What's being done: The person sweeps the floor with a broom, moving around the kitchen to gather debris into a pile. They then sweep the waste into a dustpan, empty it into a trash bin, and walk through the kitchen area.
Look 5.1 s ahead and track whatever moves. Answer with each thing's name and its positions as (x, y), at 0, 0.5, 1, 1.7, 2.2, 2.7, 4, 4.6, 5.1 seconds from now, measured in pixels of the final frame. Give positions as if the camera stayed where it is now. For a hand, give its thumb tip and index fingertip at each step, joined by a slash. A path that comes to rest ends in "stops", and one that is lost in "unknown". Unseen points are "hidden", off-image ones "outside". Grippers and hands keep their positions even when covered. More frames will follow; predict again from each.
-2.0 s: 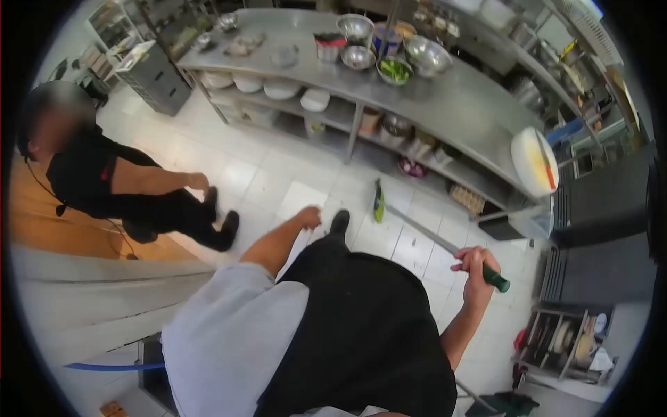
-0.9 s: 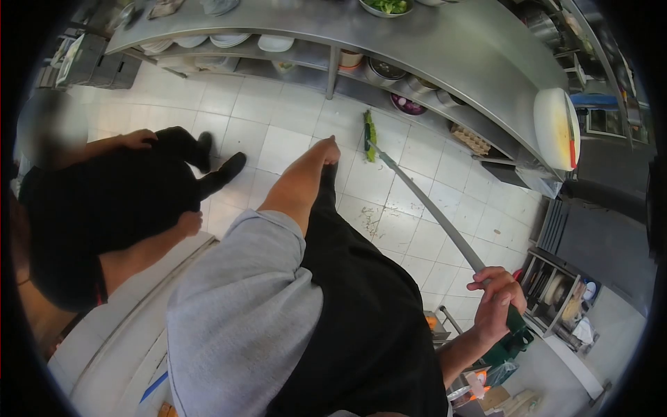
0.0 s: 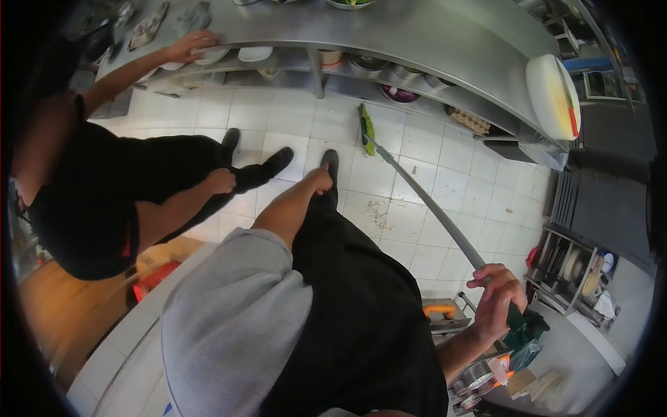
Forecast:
green broom with gray handle: (425, 198) (446, 218) (456, 217) (447, 226) (422, 217) (442, 226) (443, 257) (476, 208) (454, 175)
left hand: (324, 188)/(327, 169) (386, 202)/(387, 168) (437, 210)/(452, 193) (437, 235)/(438, 231) (405, 204)/(407, 201) (436, 236)/(436, 232) (423, 232)/(424, 229) (463, 220)/(461, 215) (430, 168)/(430, 165)
right hand: (510, 296)/(491, 296) (523, 342)/(501, 331) (505, 333)/(492, 323) (503, 376)/(486, 361) (476, 312)/(459, 309) (512, 379)/(493, 373) (496, 387)/(482, 376) (556, 317)/(542, 317) (545, 287)/(537, 282)

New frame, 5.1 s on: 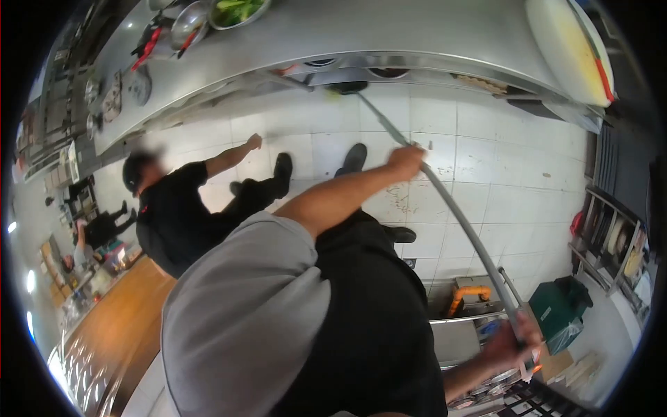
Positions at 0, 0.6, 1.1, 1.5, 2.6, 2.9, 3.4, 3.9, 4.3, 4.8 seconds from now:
green broom with gray handle: (436, 183) (502, 267) (461, 209) (412, 161) (434, 199) (432, 163) (449, 191) (447, 184) (463, 181) (486, 240)
left hand: (418, 166)/(419, 161) (488, 242)/(485, 235) (438, 193)/(435, 185) (401, 155)/(396, 141) (442, 224)/(444, 221) (407, 146)/(408, 133) (450, 221)/(455, 216) (436, 175)/(441, 166) (461, 172)/(465, 162) (471, 264)/(474, 258)
right hand: (536, 343)/(527, 334) (512, 377)/(507, 371) (516, 276)/(515, 272) (461, 216)/(459, 216) (479, 301)/(479, 295) (468, 215)/(465, 211) (439, 310)/(437, 307) (468, 262)/(466, 256) (449, 257)/(446, 248) (450, 370)/(447, 360)

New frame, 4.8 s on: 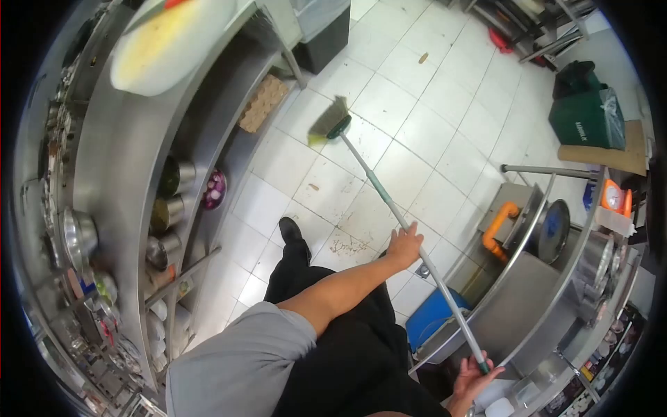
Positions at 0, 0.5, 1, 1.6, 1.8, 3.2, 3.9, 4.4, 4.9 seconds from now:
green broom with gray handle: (398, 217) (331, 277) (465, 288) (426, 321) (467, 314) outside (420, 408) (419, 346) (441, 379)
left hand: (417, 251)/(414, 242) (321, 250)/(314, 244) (442, 247)/(435, 241) (382, 279)/(377, 273) (430, 260)/(425, 254) (391, 366)/(389, 362) (388, 345)/(385, 341) (405, 281)/(401, 273) (425, 308)/(418, 305)
right hand: (504, 366)/(490, 361) (481, 357)/(453, 360) unknown

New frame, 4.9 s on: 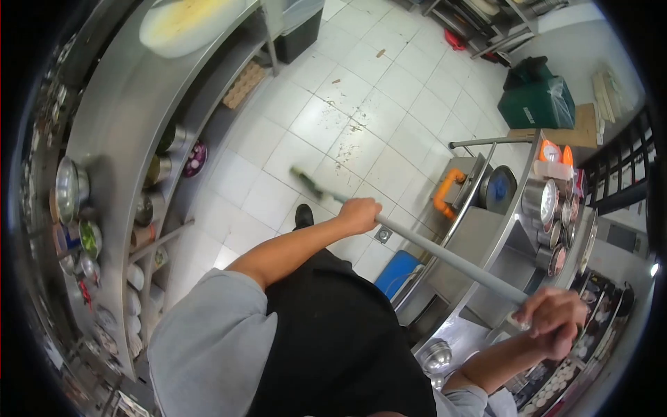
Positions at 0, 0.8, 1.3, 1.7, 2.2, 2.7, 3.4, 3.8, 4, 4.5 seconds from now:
green broom with gray handle: (396, 227) (411, 341) (397, 303) (387, 327) (347, 389) (423, 328) (489, 245) (513, 255) (515, 204) (562, 141)
left hand: (379, 215)/(373, 213) (390, 316)/(392, 312) (369, 264)/(372, 261) (368, 283)/(369, 278) (331, 357)/(334, 354) (404, 292)/(403, 287) (458, 226)/(453, 219) (478, 241)/(474, 235) (478, 194)/(472, 189) (519, 149)/(519, 145)
right hand: (568, 332)/(538, 328) outside outside/(412, 411) outside outside outside (540, 312)/(521, 319) (572, 315)/(552, 320) (582, 258)/(568, 266) (641, 191)/(630, 178)

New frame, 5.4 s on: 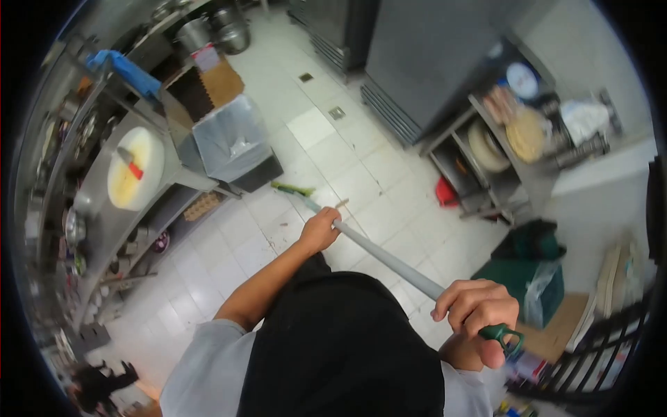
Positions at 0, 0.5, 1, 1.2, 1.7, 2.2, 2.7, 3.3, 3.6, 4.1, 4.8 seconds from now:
green broom with gray handle: (360, 240) (329, 97) (316, 30) (292, 4) (235, 6) outside (167, 15) (106, 110) (122, 85) (117, 83) (142, 44)
left hand: (344, 225)/(338, 223) (343, 143)/(338, 140) (320, 67)/(315, 69) (296, 39)/(291, 42) (246, 35)/(244, 42) (225, 25)/(225, 27) (173, 42)/(172, 44) (115, 113)/(113, 117) (137, 101)/(138, 104) (128, 97)/(128, 100) (151, 65)/(153, 67)
right hand: (492, 370)/(466, 332) outside/(380, 12) outside outside outside outside outside (108, 89)/(108, 90) (109, 56)/(112, 53) (103, 56)/(109, 55) (133, 12)/(137, 14)

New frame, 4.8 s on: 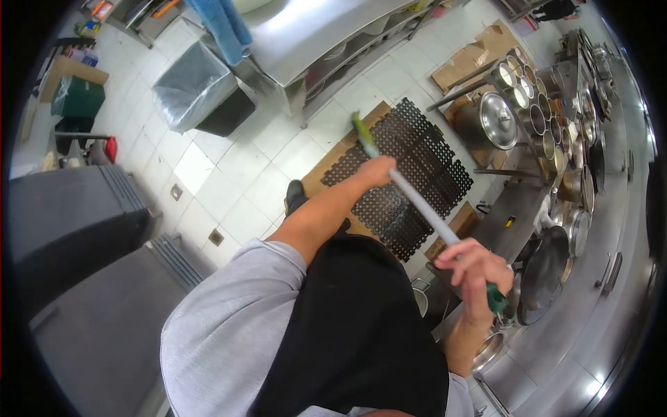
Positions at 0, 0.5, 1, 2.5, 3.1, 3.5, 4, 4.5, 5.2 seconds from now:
green broom with gray handle: (406, 189) (335, 212) (224, 204) (215, 230) (197, 280) (249, 319) (189, 306) (274, 385) (218, 378)
left hand: (395, 176)/(388, 173) (339, 191)/(332, 190) (252, 189)/(250, 187) (256, 230)/(254, 234) (235, 273)/(235, 274) (274, 307)/(274, 314) (202, 268)/(202, 271) (291, 363)/(295, 365) (215, 339)/(221, 338)
right hand: (479, 289)/(464, 287) (453, 379)/(437, 345) (178, 284)/(225, 287) (135, 216)/(147, 210) (108, 231)/(123, 230) (204, 336)/(208, 332) (90, 329)/(99, 304) (241, 413)/(242, 404) outside

